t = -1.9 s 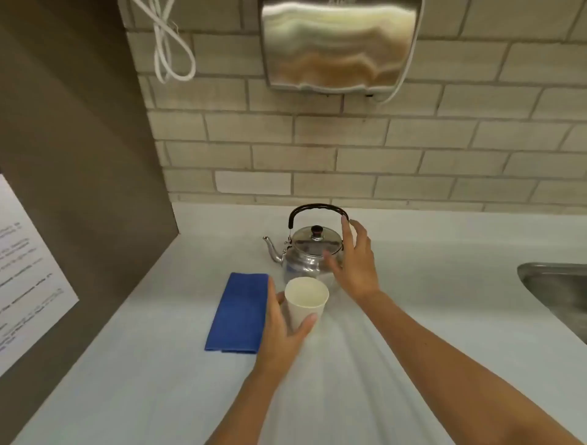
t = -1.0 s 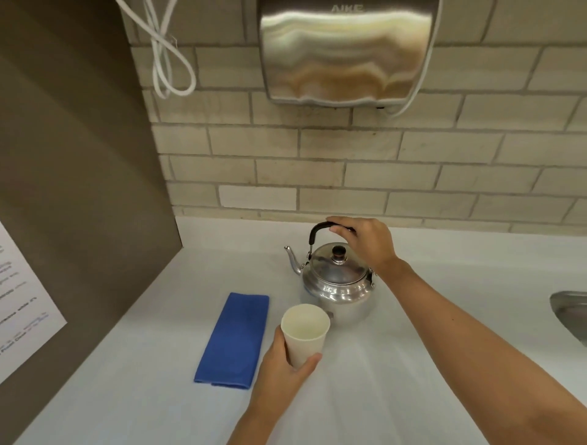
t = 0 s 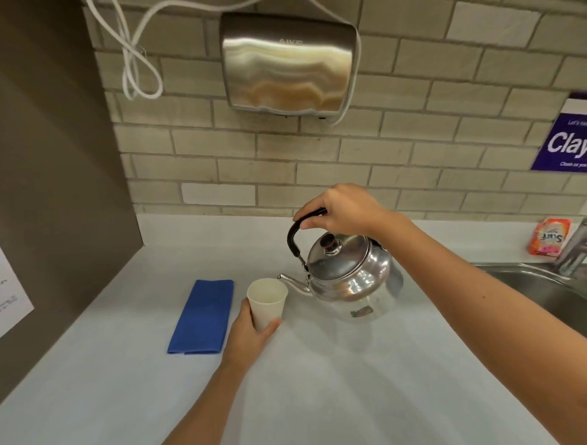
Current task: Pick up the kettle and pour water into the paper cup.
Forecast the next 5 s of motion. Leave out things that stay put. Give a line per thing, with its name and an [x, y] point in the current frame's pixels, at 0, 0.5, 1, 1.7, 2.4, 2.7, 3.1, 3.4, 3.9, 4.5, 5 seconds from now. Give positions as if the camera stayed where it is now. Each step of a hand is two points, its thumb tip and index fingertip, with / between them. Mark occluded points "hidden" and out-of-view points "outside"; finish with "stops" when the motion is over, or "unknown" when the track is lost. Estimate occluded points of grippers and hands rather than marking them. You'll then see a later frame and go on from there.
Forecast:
silver kettle with black handle: [347, 269] [348, 267] [348, 261] [348, 264] [347, 263] [347, 263] [345, 263] [345, 262] [344, 262] [349, 270] [327, 249]
right hand: [299, 222]/[292, 217] [289, 226]/[283, 221] [286, 225]/[278, 219] [286, 228]/[279, 222] [284, 227]/[277, 221] [283, 228]/[277, 222] [281, 227]/[274, 221] [281, 226]/[274, 222] [280, 227]/[273, 222] [290, 232]/[282, 226] [303, 196]/[297, 190]

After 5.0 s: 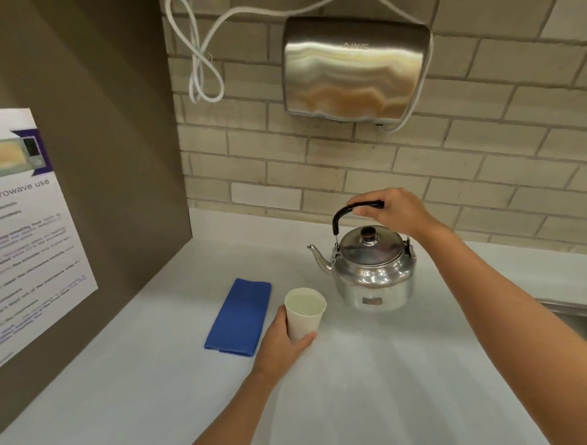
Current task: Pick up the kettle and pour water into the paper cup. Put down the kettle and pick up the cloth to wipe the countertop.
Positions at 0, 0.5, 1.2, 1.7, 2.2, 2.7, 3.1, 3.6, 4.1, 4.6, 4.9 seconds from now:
silver kettle with black handle: [372, 266] [325, 268] [320, 273] stops
folded blue cloth: [239, 317] [239, 317] [239, 317] [231, 328] [246, 411] outside [316, 438] [394, 335] [414, 335] [379, 356] [356, 434]
left hand: [318, 333]/[296, 304] [318, 334]/[296, 304] [272, 326]/[271, 299] [249, 309]/[250, 290] [270, 377]/[264, 344] [382, 405]/[355, 370] [326, 398]/[297, 371] [400, 316]/[385, 297] [422, 316]/[409, 297] [383, 332]/[367, 310] [366, 395]/[350, 360]
right hand: [352, 208]/[346, 201] [317, 226]/[314, 221] [337, 297]/[340, 273] [340, 347]/[340, 325] [342, 347]/[342, 330] [403, 355]/[396, 335] [414, 360]/[404, 339] [448, 352]/[438, 333] [449, 354]/[440, 333] [448, 354]/[441, 333] [396, 359]/[394, 337]

